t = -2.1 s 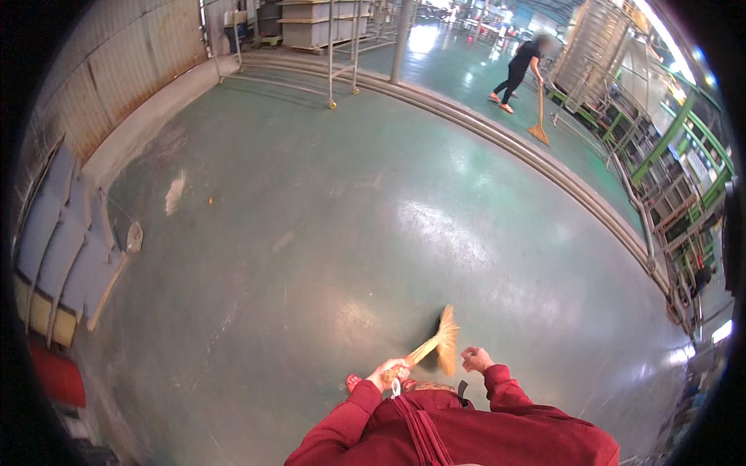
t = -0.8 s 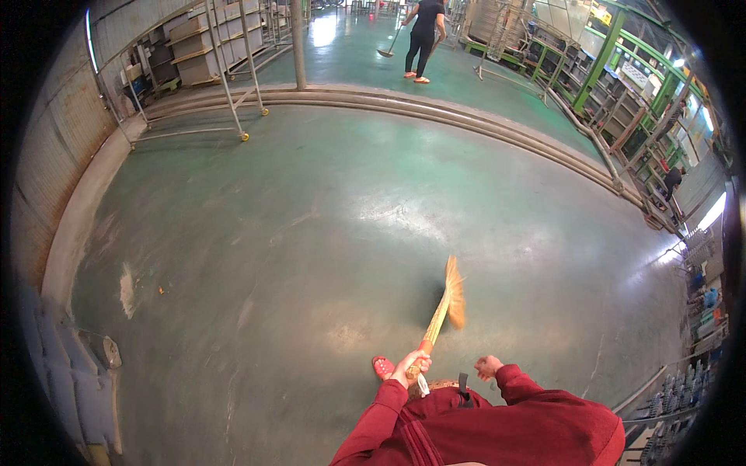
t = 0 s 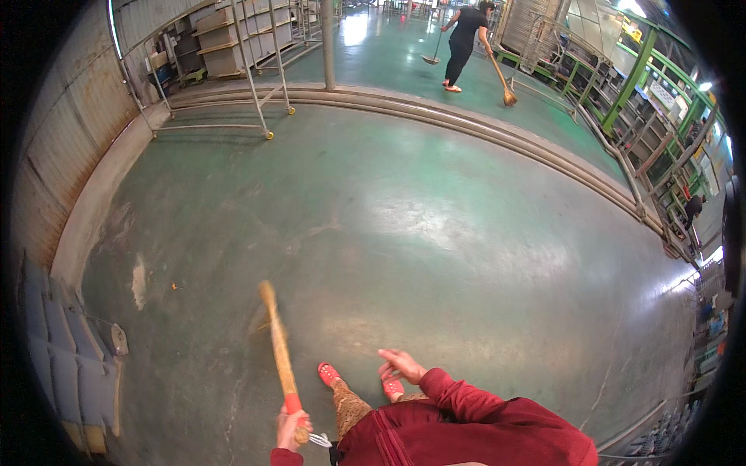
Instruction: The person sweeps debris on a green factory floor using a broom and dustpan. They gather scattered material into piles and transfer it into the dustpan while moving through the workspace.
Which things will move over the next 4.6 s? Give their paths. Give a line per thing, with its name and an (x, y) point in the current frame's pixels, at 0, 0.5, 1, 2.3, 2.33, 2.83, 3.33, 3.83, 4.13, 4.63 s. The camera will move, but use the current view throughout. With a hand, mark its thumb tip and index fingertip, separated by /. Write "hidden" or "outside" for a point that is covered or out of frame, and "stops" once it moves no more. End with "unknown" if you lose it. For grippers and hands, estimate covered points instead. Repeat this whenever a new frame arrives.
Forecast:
straw broom with red grip: (280, 346) (430, 274) (372, 297) (359, 219) (348, 223) (261, 211) (355, 147) (259, 202) (200, 235) (230, 144)
left hand: (306, 414)/(297, 404) (369, 364)/(366, 337) outside (270, 393)/(271, 386) (266, 387)/(266, 381) (265, 346)/(265, 340) (236, 335)/(237, 334) (233, 355)/(234, 355) (241, 350)/(240, 347) (224, 304)/(232, 305)
right hand: (383, 353)/(383, 357) (406, 328)/(406, 332) (370, 339)/(371, 344) (364, 248)/(368, 250) (355, 261)/(358, 263) (303, 237)/(305, 240) (358, 172)/(360, 172) (280, 235)/(283, 232) (223, 242)/(226, 241) (256, 154)/(259, 157)

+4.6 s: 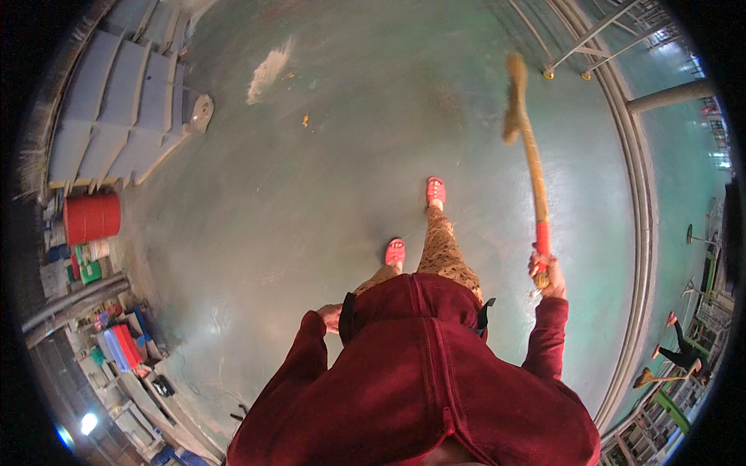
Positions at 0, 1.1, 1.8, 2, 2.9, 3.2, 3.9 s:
straw broom with red grip: (532, 157) (378, 87) outside outside outside outside (265, 61)
left hand: (345, 307)/(352, 306) (378, 232)/(379, 231) (356, 195)/(355, 199) (355, 190)/(356, 195) (360, 153)/(361, 154) (371, 137)/(371, 146) (394, 142)/(388, 148)
right hand: (536, 250)/(534, 243) (413, 130)/(418, 128) (446, 9)/(449, 9) outside outside outside (318, 53)/(317, 53)

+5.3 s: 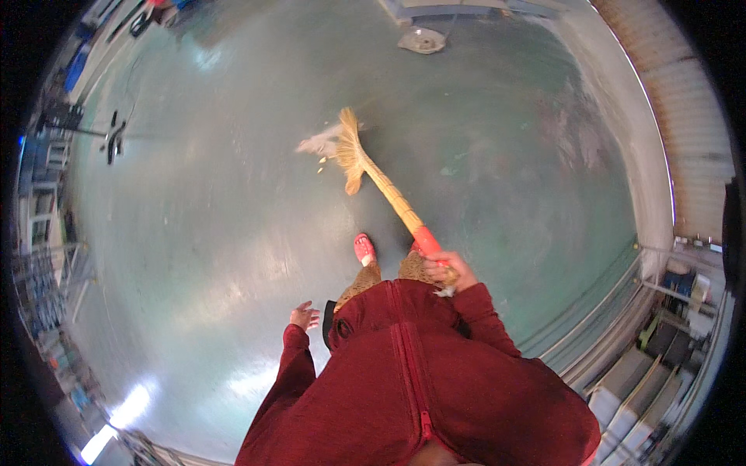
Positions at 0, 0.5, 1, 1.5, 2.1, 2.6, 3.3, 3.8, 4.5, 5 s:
straw broom with red grip: (381, 182) (550, 152) (523, 90) (385, 94) (378, 15) (335, 13) outside (271, 28) outside (196, 32)
left hand: (313, 310)/(311, 301) (328, 282)/(327, 273) (352, 241)/(344, 234) (373, 271)/(365, 269) (340, 198)/(333, 193) (365, 182)/(363, 187) (399, 166)/(390, 176) (309, 92)/(303, 97) (272, 111)/(270, 118) (250, 75)/(252, 82)
right hand: (434, 257)/(426, 255) (548, 196)/(549, 200) (517, 114)/(519, 117) (432, 145)/(434, 145) (423, 41)/(429, 39) (395, 12)/(395, 16) outside (325, 3)/(325, 7) outside (228, 22)/(228, 21)

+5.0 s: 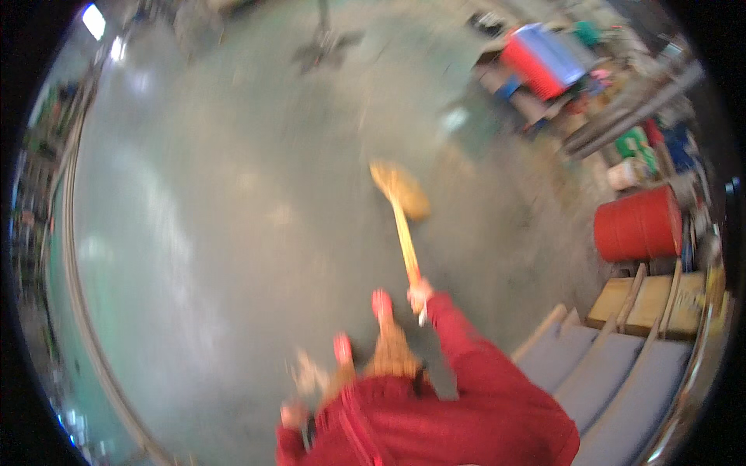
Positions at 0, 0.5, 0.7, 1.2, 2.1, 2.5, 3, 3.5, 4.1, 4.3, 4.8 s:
straw broom with red grip: (401, 224) (328, 263) (329, 217) (376, 83) (245, 162) (206, 176) (213, 82) (206, 202) (215, 315) (202, 294) (268, 314)
left hand: (298, 386)/(297, 380) (320, 365)/(316, 353) (323, 370)/(318, 358) (304, 331)/(302, 325) (281, 274)/(279, 273) (279, 258)/(277, 257) (296, 249)/(293, 250) (361, 258)/(359, 266) (216, 260)/(225, 258) (208, 239)/(216, 241) (287, 308)/(291, 303)
right hand: (407, 289)/(410, 288) (408, 286)/(406, 287) (433, 239)/(426, 242) (400, 112)/(404, 112) (304, 174)/(305, 169) (264, 126)/(265, 134) (235, 84)/(237, 83) (253, 187)/(253, 185) (220, 258)/(223, 258) (198, 240)/(220, 245) (281, 124)/(287, 121)

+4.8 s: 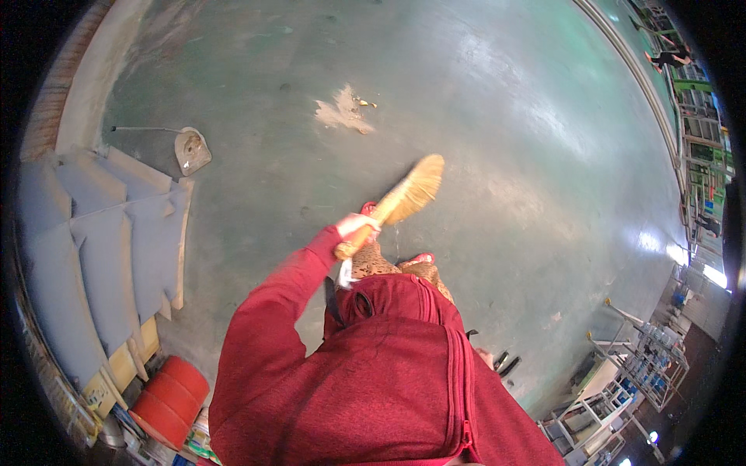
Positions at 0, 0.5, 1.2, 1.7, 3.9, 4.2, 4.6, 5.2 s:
straw broom with red grip: (394, 202) (328, 158) (349, 186) (308, 277) (425, 37) (525, 38) (560, 44) (421, 5)
left hand: (379, 225)/(378, 230) (319, 210)/(320, 194) (339, 293)/(335, 277) (324, 280)/(327, 285) (416, 78)/(409, 80) (507, 64)/(502, 67) (559, 49)/(558, 52) (432, 29)/(434, 34)
right hand: (474, 345)/(471, 346) (489, 287)/(487, 285) (522, 228)/(519, 228) (537, 205)/(532, 206) (531, 194)/(526, 193) (530, 200)/(526, 204) (584, 165)/(579, 165) (578, 108)/(573, 111)

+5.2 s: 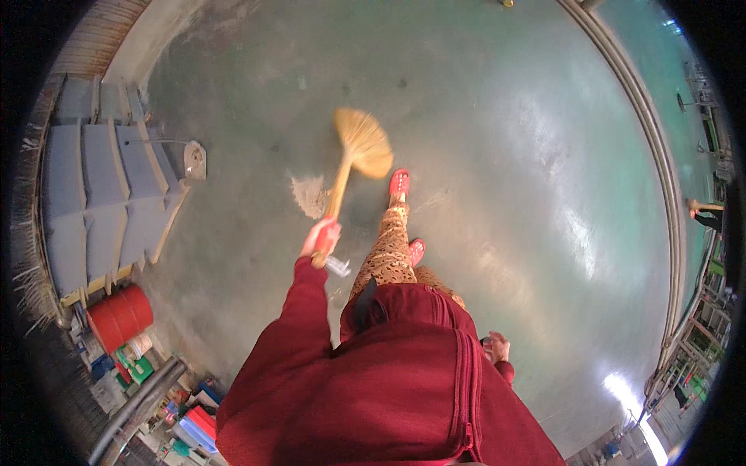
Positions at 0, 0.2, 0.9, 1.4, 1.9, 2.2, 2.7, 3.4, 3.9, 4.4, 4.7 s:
straw broom with red grip: (344, 175) (309, 191) (493, 62) (482, 22) (343, 22) (308, 93) (267, 68) (218, 70) (208, 121) (152, 104) (154, 127)
left hand: (332, 217)/(331, 224) (304, 230)/(301, 236) (441, 93)/(444, 93) (459, 31)/(458, 34) (341, 49)/(345, 50) (328, 128)/(331, 128) (304, 89)/(309, 94) (236, 70)/(240, 71) (236, 97)/(243, 99) (160, 104)/(164, 102) (167, 124)/(169, 121)
right hand: (492, 335)/(490, 331) (503, 283)/(500, 280) (512, 231)/(509, 233) (542, 189)/(538, 190) (567, 120)/(562, 124) (539, 55)/(534, 59) (456, 27)/(454, 31) outside (269, 2)/(272, 6) (127, 62)/(126, 64) (110, 124)/(115, 121)

